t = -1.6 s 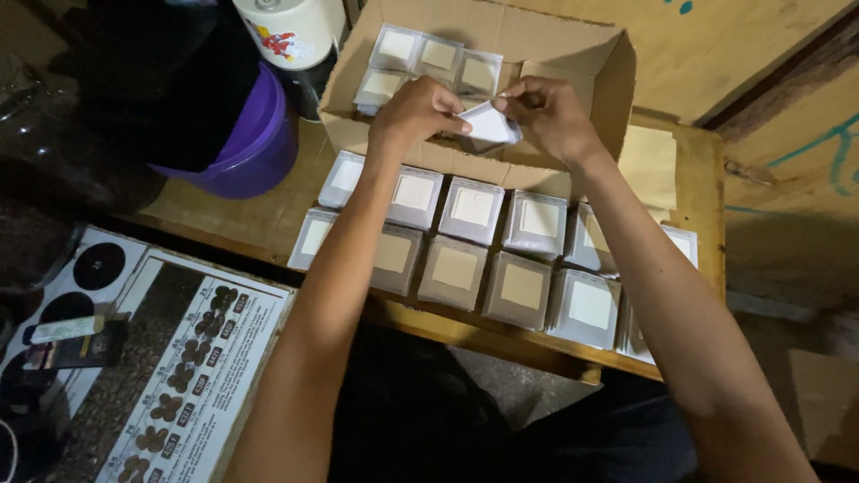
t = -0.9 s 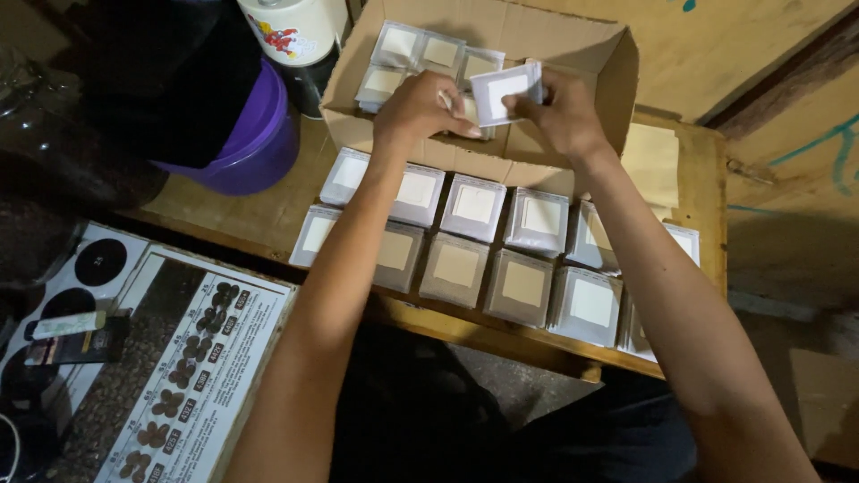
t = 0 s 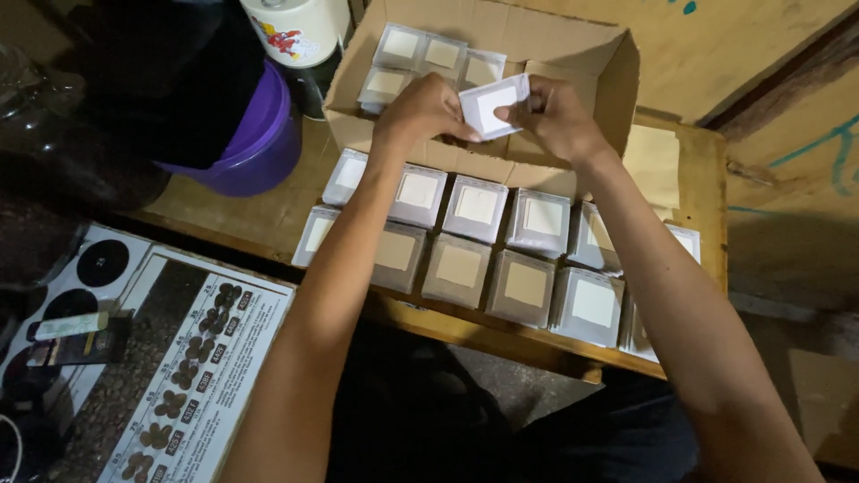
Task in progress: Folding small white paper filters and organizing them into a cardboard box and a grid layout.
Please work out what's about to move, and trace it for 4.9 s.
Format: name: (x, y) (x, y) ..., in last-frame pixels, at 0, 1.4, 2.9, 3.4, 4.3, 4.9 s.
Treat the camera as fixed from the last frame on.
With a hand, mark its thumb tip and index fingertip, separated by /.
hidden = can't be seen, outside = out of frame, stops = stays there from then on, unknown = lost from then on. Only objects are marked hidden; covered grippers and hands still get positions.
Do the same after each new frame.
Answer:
white paper filter: (495, 107) (490, 110) (492, 83) (488, 93) (472, 111) (485, 115)
left hand: (473, 147)/(467, 122) (485, 119)/(471, 128) (475, 86)/(460, 111) (472, 79)/(473, 91) (474, 104)/(466, 104) (469, 129)/(471, 111)
right hand: (499, 115)/(503, 104) (488, 115)/(492, 114) (502, 92)/(513, 125) (492, 111)/(506, 116) (487, 146)/(496, 125) (497, 105)/(502, 81)

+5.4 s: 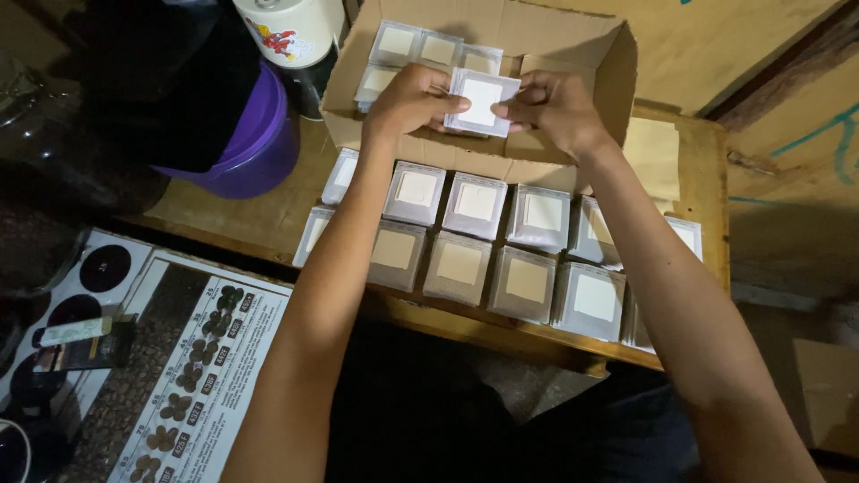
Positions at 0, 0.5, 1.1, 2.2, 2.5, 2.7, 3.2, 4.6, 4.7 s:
white paper filter: (481, 103) (473, 87) (482, 110) (503, 93) (507, 91) (512, 76) (458, 87) (399, 231) (396, 233)
left hand: (468, 106)/(467, 98) (460, 89)/(461, 78) (469, 123)/(472, 107) (445, 80)/(444, 64) (395, 91)/(397, 80) (361, 114)/(359, 97) (376, 140)/(375, 102) (363, 244)/(355, 211) (356, 244)/(353, 218)
right hand: (498, 112)/(506, 105) (523, 82)/(510, 104) (497, 106)/(492, 106) (508, 101)/(508, 85) (509, 100)/(512, 83) (514, 90)/(517, 79) (461, 113)/(467, 86) (388, 249)/(386, 228) (387, 250)/(383, 227)

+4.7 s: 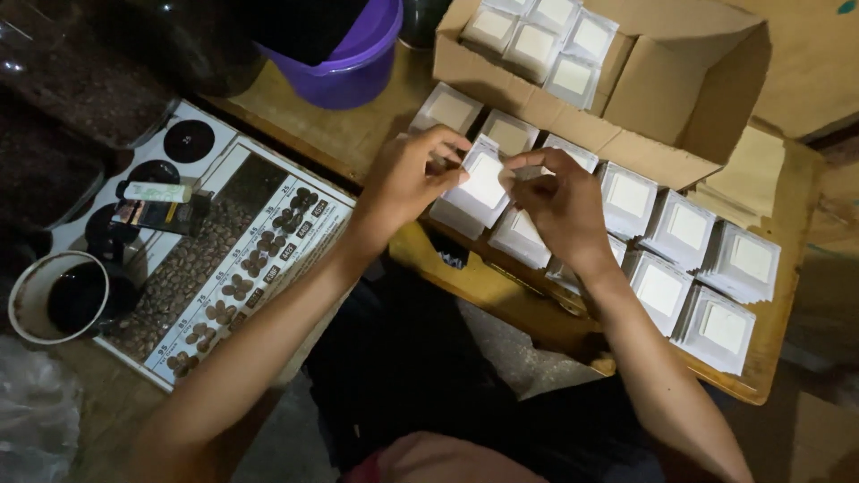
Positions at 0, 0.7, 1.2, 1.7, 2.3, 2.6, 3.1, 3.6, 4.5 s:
white paper filter: (483, 180) (472, 199) (468, 194) (467, 196) (473, 200) stops
left hand: (462, 174)/(466, 147) (452, 176)/(452, 175) (459, 188)/(450, 195) (458, 182)/(444, 187) (473, 160)/(474, 145) (512, 81)/(517, 87) (544, 45)/(552, 29) (533, 66)/(549, 51) (538, 65)/(553, 37)
right hand: (503, 184)/(504, 160) (483, 204)/(484, 184) (472, 224)/(465, 202) (459, 222)/(457, 204) (560, 143)/(557, 125) (627, 56)/(629, 55) (585, 97)/(595, 60) (585, 106)/(598, 59) (601, 79)/(606, 61)

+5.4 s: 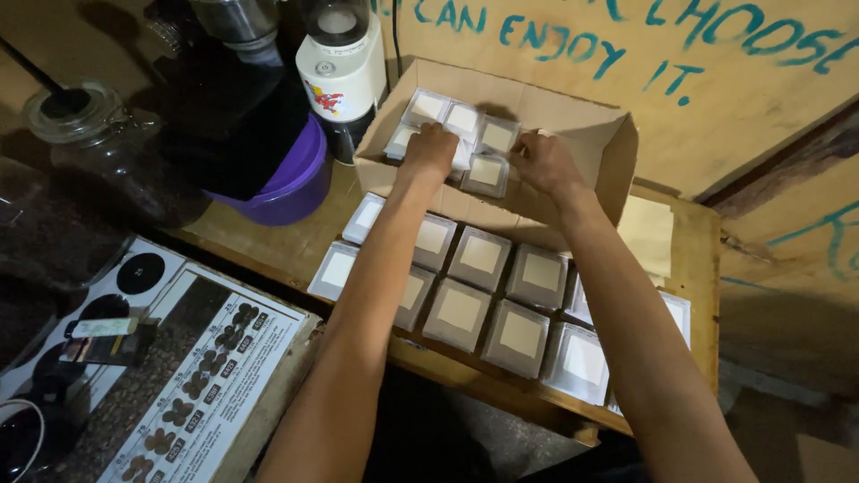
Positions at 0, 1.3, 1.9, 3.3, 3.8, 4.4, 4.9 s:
white paper filter: (460, 153) (466, 160) (479, 148) (482, 162) (483, 157) (483, 127) (478, 139)
left hand: (439, 160)/(445, 152) (468, 170)/(460, 147) (471, 159)/(464, 144) (472, 162)/(466, 163) (472, 153)/(468, 150) (475, 160)/(468, 152) (473, 158)/(470, 138)
right hand: (512, 159)/(516, 156) (495, 139)/(495, 161) (480, 154)/(491, 154) (486, 153)/(490, 147) (477, 160)/(484, 154) (483, 159)/(478, 148) (480, 155)/(476, 144)

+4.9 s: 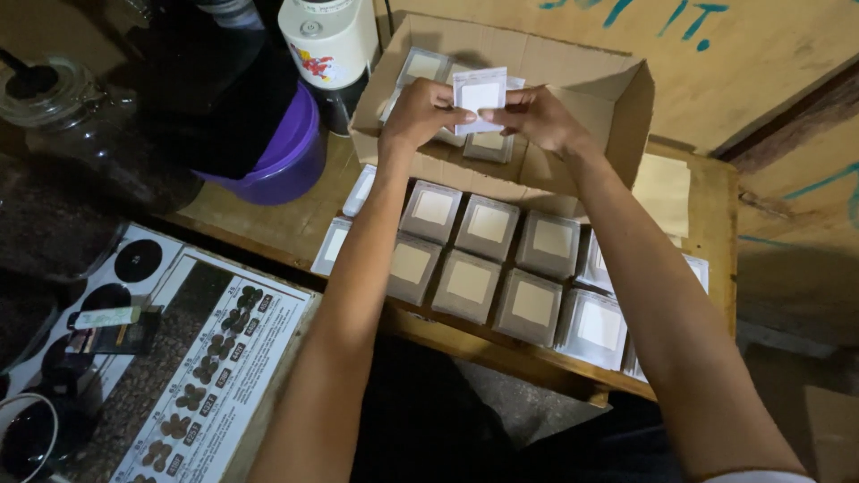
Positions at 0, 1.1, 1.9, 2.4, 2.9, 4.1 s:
left hand: (474, 122)/(470, 100) (443, 67)/(450, 76) (479, 123)/(474, 95) (479, 107)/(470, 105) (469, 134)/(468, 118) (479, 131)/(477, 108)
right hand: (483, 118)/(477, 105) (483, 122)/(483, 111) (482, 131)/(478, 117) (478, 128)/(477, 121) (481, 123)/(478, 111) (489, 111)/(493, 112)

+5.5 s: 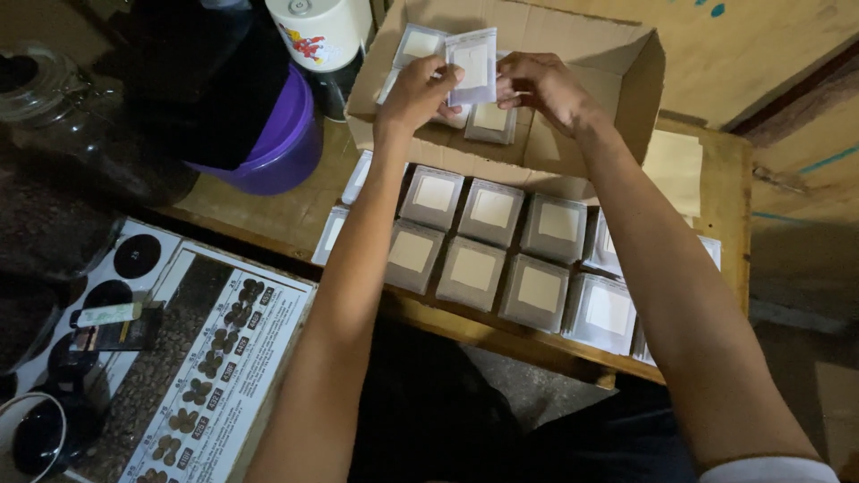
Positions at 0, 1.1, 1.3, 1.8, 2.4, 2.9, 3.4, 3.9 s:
white paper filter: (471, 67) (461, 85) (466, 89) (471, 88) (469, 98) (472, 88) (473, 85) (481, 78)
left hand: (461, 70)/(456, 71) (464, 92)/(455, 83) (465, 98)/(459, 86) (467, 99)/(460, 88) (468, 95)/(462, 92) (464, 83)/(453, 85) (474, 103)/(467, 92) (460, 67)/(454, 67)
right hand: (500, 72)/(489, 78) (481, 110)/(483, 104) (486, 92)/(490, 92) (487, 87)/(486, 79) (479, 94)/(484, 91) (485, 107)/(487, 99) (479, 105)/(473, 84) (487, 91)/(485, 78)

